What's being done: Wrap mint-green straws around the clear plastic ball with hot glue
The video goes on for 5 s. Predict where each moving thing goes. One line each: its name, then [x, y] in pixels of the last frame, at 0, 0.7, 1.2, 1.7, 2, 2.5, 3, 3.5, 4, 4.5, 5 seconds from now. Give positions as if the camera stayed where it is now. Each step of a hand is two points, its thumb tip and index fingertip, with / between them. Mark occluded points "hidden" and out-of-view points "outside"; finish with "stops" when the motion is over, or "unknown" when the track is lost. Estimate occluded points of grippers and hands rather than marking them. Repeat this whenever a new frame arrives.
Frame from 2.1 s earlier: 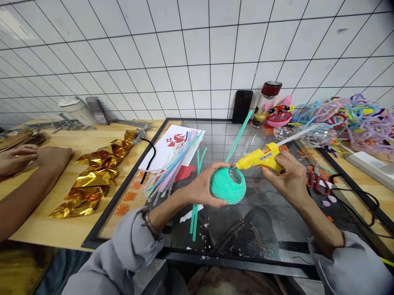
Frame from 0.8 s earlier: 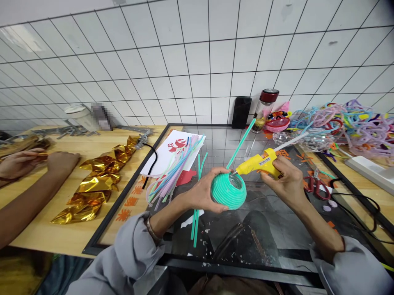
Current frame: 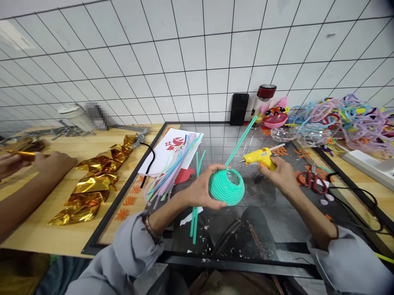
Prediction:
pair of mint-green straws: [241, 140] [243, 147] [268, 170] [270, 168] [268, 170] [267, 173] stops
left hand: [226, 210]/[226, 170] [226, 208]/[226, 167] [228, 211]/[230, 171] [227, 211]/[231, 171] [228, 211]/[232, 171] [228, 213]/[232, 174] [227, 212]/[232, 171] [228, 212]/[233, 173] [228, 213]/[231, 179] [228, 212]/[232, 172] [228, 213]/[231, 177]
right hand: [258, 165]/[267, 170] [252, 165]/[262, 160] [234, 176]/[231, 177] [238, 178]/[239, 181] [237, 179]/[238, 183] [235, 180]/[235, 184] [233, 181]/[234, 185] stops

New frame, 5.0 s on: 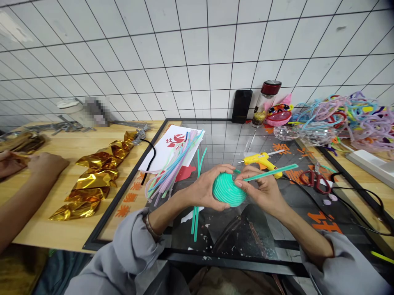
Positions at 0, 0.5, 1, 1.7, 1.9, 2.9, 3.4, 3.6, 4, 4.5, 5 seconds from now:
right hand: [236, 181]/[234, 184] [236, 182]/[235, 184] [236, 181]/[235, 184] [236, 181]/[235, 184] [235, 181]/[236, 183] [235, 181]/[237, 184] [235, 181]/[238, 183] [236, 182]/[239, 183] stops

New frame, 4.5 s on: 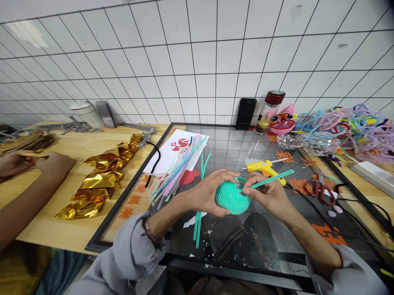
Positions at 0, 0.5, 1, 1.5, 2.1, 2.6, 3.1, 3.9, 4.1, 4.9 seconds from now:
pair of mint-green straws: [271, 179] [270, 180] [270, 179] [269, 179] [273, 194] [274, 195] [275, 195] [274, 193] [275, 193] [273, 190]
right hand: [241, 189]/[245, 192] [241, 189]/[244, 192] [241, 189]/[244, 192] [241, 189]/[244, 192] [247, 188]/[241, 185] [252, 186]/[235, 183] [248, 185]/[233, 184] [248, 183]/[235, 181] [246, 185]/[234, 183] [250, 186]/[237, 180]

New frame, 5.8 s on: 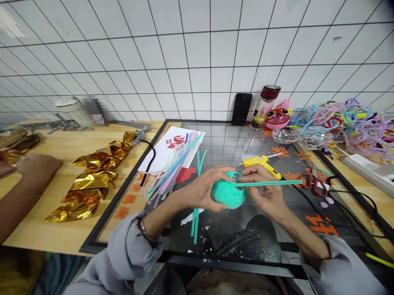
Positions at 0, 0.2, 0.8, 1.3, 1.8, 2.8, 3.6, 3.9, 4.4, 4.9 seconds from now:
pair of mint-green straws: [268, 184] [267, 182] [268, 177] [266, 179] [266, 184] [266, 184] [266, 184] [267, 187] [269, 190] [269, 192]
right hand: [247, 184]/[238, 183] [245, 188]/[241, 181] [241, 181]/[244, 184] [239, 184]/[243, 189] [238, 191]/[241, 193] [237, 191]/[241, 193] [237, 191]/[241, 193] [240, 191]/[240, 189] [247, 182]/[248, 176] [245, 177]/[243, 181]

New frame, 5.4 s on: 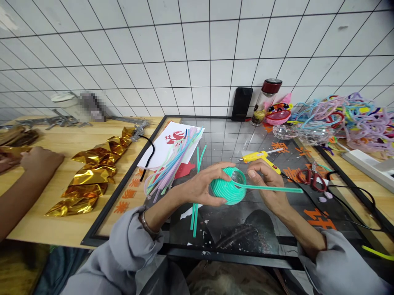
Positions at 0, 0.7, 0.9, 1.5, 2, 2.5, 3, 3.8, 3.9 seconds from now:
pair of mint-green straws: [269, 188] [270, 191] [270, 192] [270, 192] [270, 191] [266, 183] [266, 183] [265, 174] [265, 174]
left hand: [226, 207]/[232, 183] [226, 205]/[232, 184] [226, 206]/[232, 184] [226, 206]/[232, 184] [226, 205]/[231, 183] [225, 198]/[232, 178] [223, 197]/[231, 177] stops
right hand: [248, 171]/[246, 176] [247, 180]/[239, 162] [246, 178]/[238, 161] [248, 179]/[241, 159] [248, 178]/[241, 159] [246, 177]/[239, 159] [240, 183]/[236, 174] [240, 180]/[238, 183] [240, 180]/[239, 182]

